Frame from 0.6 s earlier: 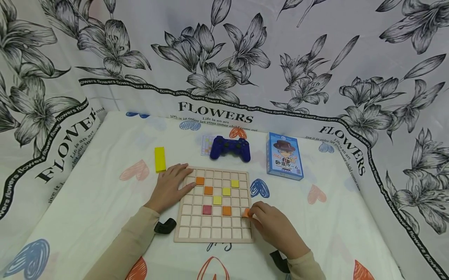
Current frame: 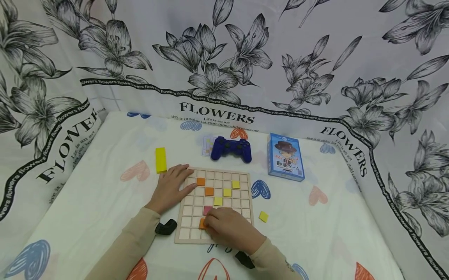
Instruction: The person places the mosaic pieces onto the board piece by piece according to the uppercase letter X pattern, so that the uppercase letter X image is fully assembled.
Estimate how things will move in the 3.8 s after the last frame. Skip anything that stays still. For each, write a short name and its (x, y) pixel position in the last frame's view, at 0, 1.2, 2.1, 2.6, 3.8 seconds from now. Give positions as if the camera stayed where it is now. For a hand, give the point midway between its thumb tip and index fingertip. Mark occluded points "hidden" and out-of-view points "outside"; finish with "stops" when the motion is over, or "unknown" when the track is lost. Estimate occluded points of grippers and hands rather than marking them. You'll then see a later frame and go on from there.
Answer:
yellow square mosaic tile: (263, 216) (263, 216) (263, 215) (263, 215) (254, 214)
right hand: (200, 229) (191, 225) (234, 216) (260, 217) (250, 219)

